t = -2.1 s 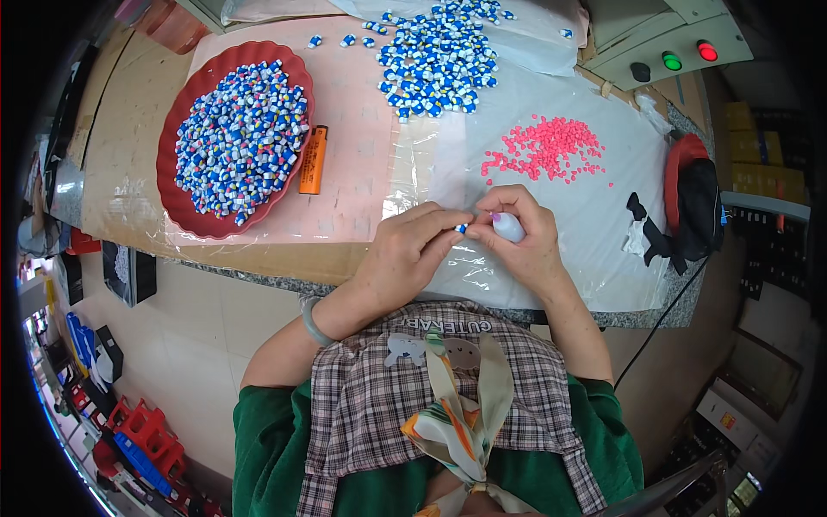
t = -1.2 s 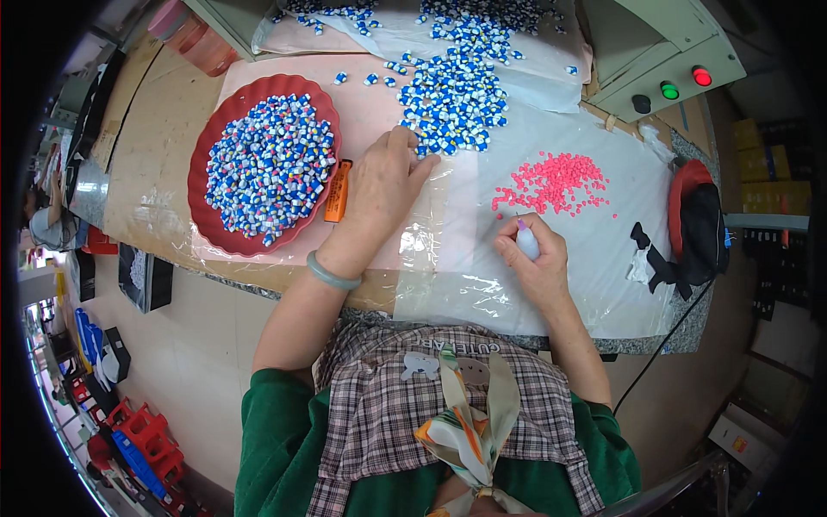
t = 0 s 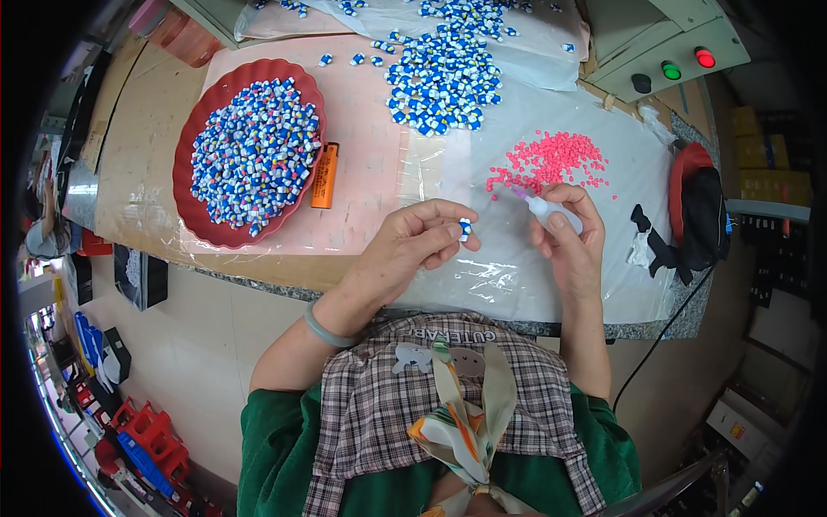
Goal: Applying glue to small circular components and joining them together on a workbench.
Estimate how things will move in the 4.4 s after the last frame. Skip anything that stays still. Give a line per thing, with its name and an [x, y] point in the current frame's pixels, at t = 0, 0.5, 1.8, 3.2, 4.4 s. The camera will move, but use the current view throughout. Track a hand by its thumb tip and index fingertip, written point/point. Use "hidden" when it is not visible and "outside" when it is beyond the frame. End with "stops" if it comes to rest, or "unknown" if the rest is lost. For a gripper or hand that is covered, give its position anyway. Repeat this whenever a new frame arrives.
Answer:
small glue bottle with purple nozzle: [552, 215] [553, 231] [542, 246] [521, 199] [515, 224]
bunch of blue and white beads: [464, 230] [456, 232] [453, 237] hidden [430, 242]
left hand: [458, 224]/[476, 219] [464, 234]/[474, 224] [464, 244]/[470, 227] unknown
right hand: [553, 212]/[552, 195] [559, 227]/[567, 187] [529, 253]/[554, 212] [504, 202]/[509, 184] [488, 231]/[490, 223]

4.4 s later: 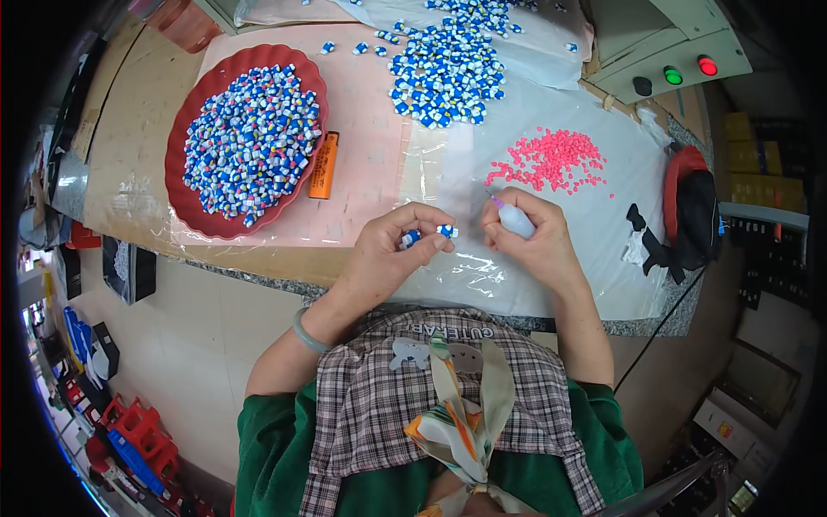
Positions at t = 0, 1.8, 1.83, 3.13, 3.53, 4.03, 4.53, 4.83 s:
small glue bottle with purple nozzle: [516, 220] [522, 221] [523, 220] [554, 214] [557, 229] [552, 235] [544, 240] [541, 241]
bunch of blue and white beads: [430, 235] hidden hidden [439, 210] [442, 222] [443, 227] stops
left hand: [444, 242]/[450, 225] [429, 141]/[419, 121] [428, 143]/[419, 123] [461, 220]/[466, 203] [463, 227]/[472, 209] [460, 234]/[467, 219] stops
right hand: [489, 226]/[491, 218] [492, 221]/[500, 210] [494, 222]/[501, 209] [546, 215]/[557, 192] [564, 229]/[573, 184] [554, 241]/[574, 192] [540, 245]/[562, 198] [526, 249]/[555, 202]

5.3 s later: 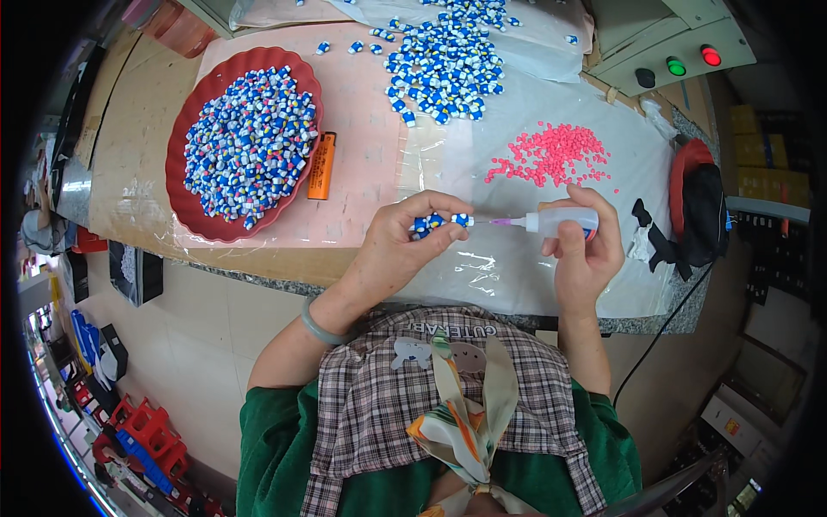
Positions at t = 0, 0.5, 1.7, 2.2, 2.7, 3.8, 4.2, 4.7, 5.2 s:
small glue bottle with purple nozzle: [560, 222] [567, 199] [521, 222] [510, 229] [518, 220] [527, 223] [512, 210] [496, 210] [489, 192]
orange lighter: [322, 167] [322, 167] [322, 167] [322, 167] [322, 167] [362, 199] [390, 205] [398, 214] [417, 223]
bunch of blue and white beads: [439, 224] [434, 227] [442, 231] [459, 234] [388, 196] hidden hidden hidden hidden
left hand: [457, 232]/[464, 215] [453, 234]/[460, 217] [456, 238]/[465, 221] [459, 242]/[470, 225] [404, 200]/[409, 183] [368, 216]/[354, 182] [383, 218]/[389, 180] [399, 228]/[423, 201] [424, 232]/[431, 209]
right hand: [563, 221]/[570, 186] [543, 198]/[554, 175] [483, 233]/[490, 217] [475, 236]/[487, 217] [477, 226]/[493, 198] [500, 224]/[506, 206] [508, 214]/[502, 189] [506, 203]/[493, 187] [512, 180]/[485, 168]

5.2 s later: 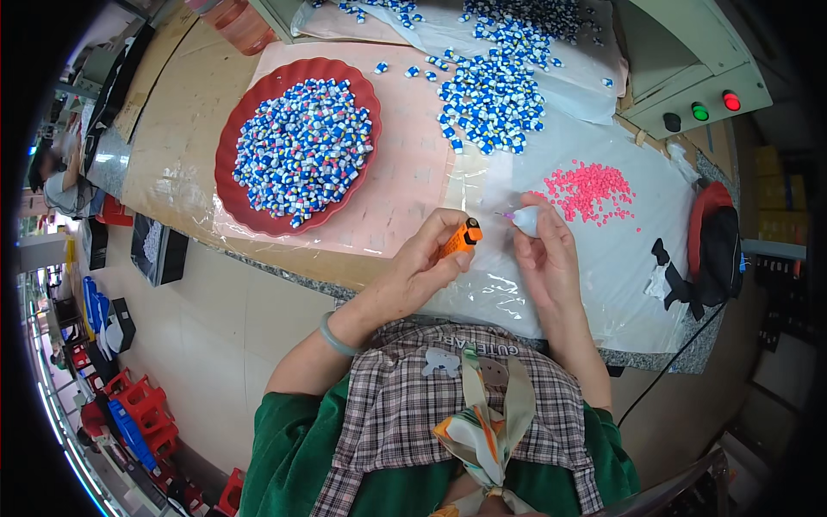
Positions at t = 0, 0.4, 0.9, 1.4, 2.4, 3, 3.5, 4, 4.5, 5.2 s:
small glue bottle with purple nozzle: [526, 220] [512, 226] [505, 230] [509, 227] [515, 226] [517, 224] [517, 225] [517, 225] [518, 225] [545, 237]
orange lighter: [460, 240] [449, 246] [449, 242] [449, 241] hidden hidden hidden hidden [398, 216] [398, 216]
blue and white bead: hidden hidden hidden hidden hidden hidden hidden [452, 199] [460, 228] [475, 241]
left hand: [465, 249]/[473, 229] [474, 251]/[457, 254] [473, 247]/[463, 244] [474, 245]/[462, 244] [426, 201]/[433, 174] [449, 158]/[465, 141] [443, 164]/[454, 153] [445, 203]/[453, 189] [451, 227]/[464, 218] [466, 245]/[479, 227]
right hand: [548, 210]/[524, 198] [535, 209]/[507, 200] [529, 213]/[501, 202] [531, 213]/[505, 200] [538, 212]/[513, 201] [540, 209]/[515, 198] unknown

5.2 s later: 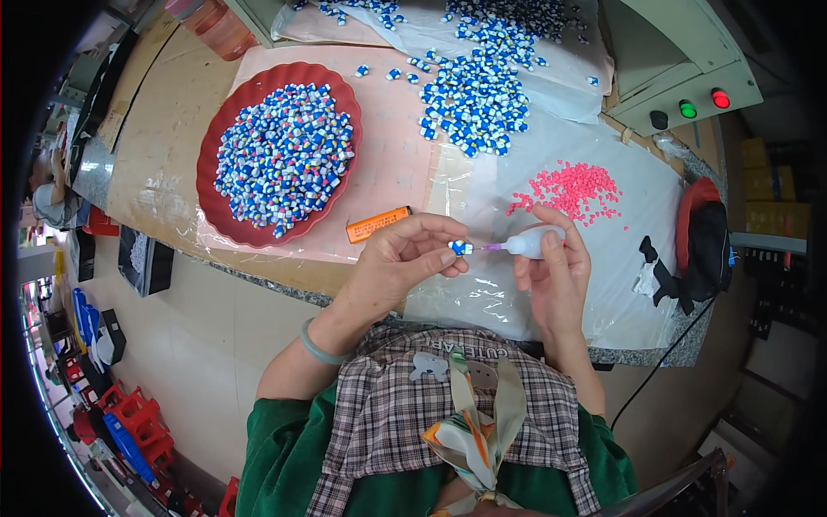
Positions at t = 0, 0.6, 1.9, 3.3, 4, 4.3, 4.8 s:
small glue bottle with purple nozzle: [531, 242] [557, 264] [541, 279] [541, 228] [532, 228] [554, 242] [521, 258]
blue and white bead: [460, 248] [470, 257] [473, 258] [469, 267] [466, 266] [467, 261] [473, 265]
left hand: [450, 253]/[463, 234] [461, 266]/[469, 247] [466, 269]/[472, 249] [464, 276]/[471, 259] [458, 274]/[466, 258] [462, 267]/[467, 250] [468, 273]/[476, 255]
right hand: [552, 229]/[533, 209] [567, 263]/[579, 222] [532, 284]/[564, 240] [529, 229]/[537, 216] [529, 232]/[532, 214] [522, 245]/[528, 240] [486, 269]/[498, 259]

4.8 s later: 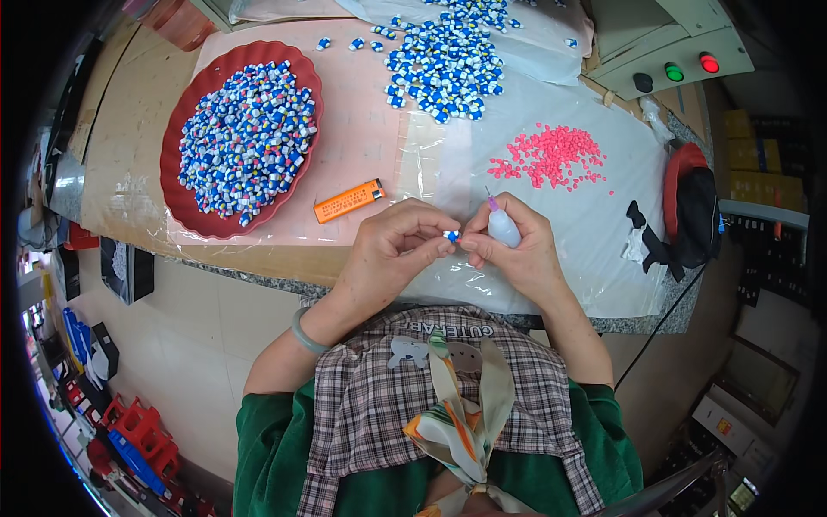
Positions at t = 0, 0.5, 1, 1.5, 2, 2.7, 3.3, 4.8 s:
small glue bottle with purple nozzle: [503, 226] [500, 226] [557, 228] [632, 238] [530, 242] [626, 229] [593, 227] [553, 221]
small white wiping cloth: [636, 246] [636, 246] [636, 246] [628, 246] [498, 223] [603, 225] hidden [630, 244]
blue and white bead: [451, 237] [452, 235] [448, 230] [457, 233] [478, 236] [469, 234] [430, 182] [421, 233]
left hand: [446, 245]/[453, 226] [446, 243]/[453, 227] [441, 240]/[448, 225] [447, 236]/[453, 220] [472, 244]/[473, 226] [465, 236]/[476, 219] [439, 178]/[454, 178] [455, 231]/[461, 210]
right hand: [465, 240]/[477, 229] [461, 235]/[474, 221] [531, 225]/[542, 217] [630, 245]/[638, 238] [499, 237]/[508, 230] [595, 219]/[601, 215] [580, 220]/[591, 206] [548, 221]/[562, 184]

